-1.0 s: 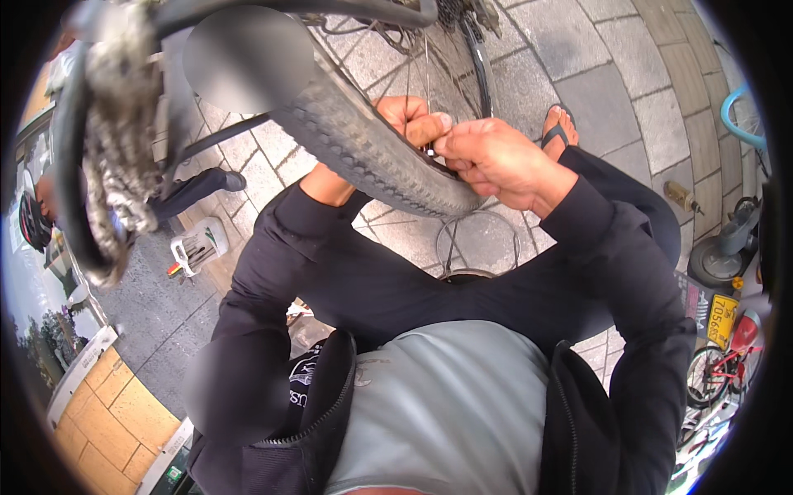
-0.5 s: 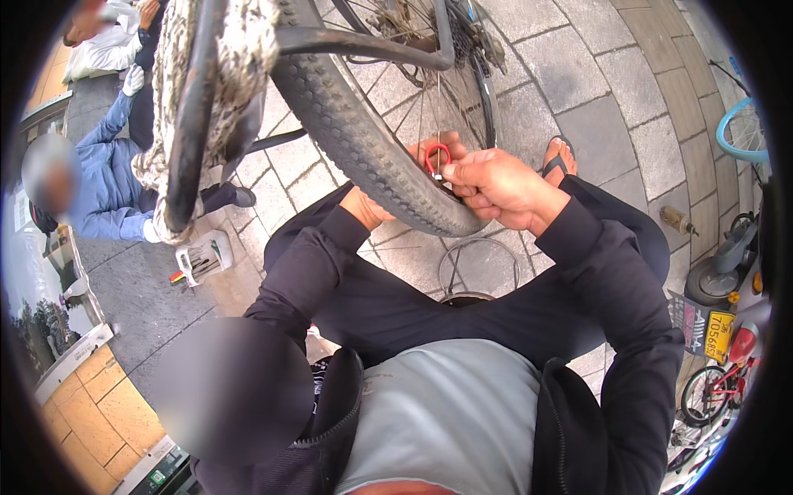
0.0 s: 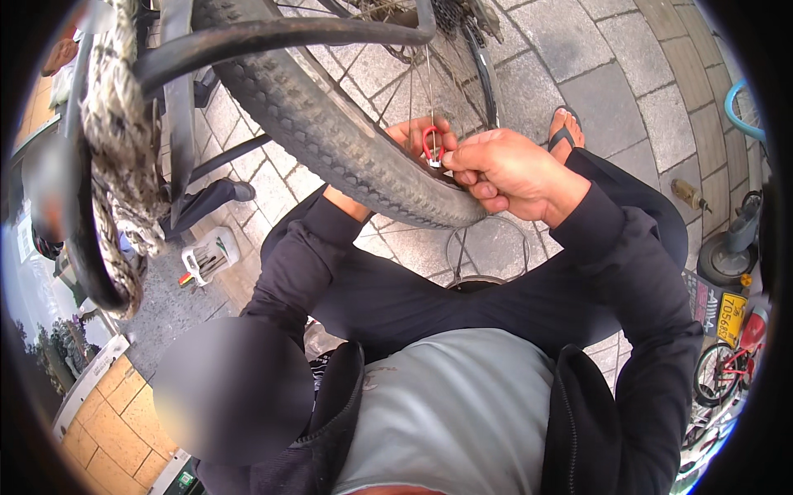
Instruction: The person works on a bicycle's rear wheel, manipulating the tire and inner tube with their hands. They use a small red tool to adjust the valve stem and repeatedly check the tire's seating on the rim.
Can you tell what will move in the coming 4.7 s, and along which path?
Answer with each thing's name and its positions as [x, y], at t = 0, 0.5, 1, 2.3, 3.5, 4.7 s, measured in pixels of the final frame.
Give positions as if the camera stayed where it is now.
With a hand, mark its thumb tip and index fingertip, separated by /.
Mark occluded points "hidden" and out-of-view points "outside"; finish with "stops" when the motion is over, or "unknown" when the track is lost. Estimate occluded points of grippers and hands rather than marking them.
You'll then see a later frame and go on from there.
small red spoke wrench: [432, 145] [437, 132] [445, 84] hidden hidden [473, 160]
bicycle rear wheel with knobby tire: [359, 118] [374, 104] [411, 84] [397, 90] [382, 95] [374, 94]
left hand: [405, 129]/[444, 125] [416, 121]/[453, 111] [406, 91]/[440, 102] [401, 96]/[432, 104] [434, 123]/[447, 114] [420, 98]/[445, 114]
right hand: [452, 162]/[470, 175] [449, 140]/[458, 154] [455, 89]/[453, 98] [443, 115]/[402, 71] [448, 128]/[463, 150] [446, 127]/[462, 155]

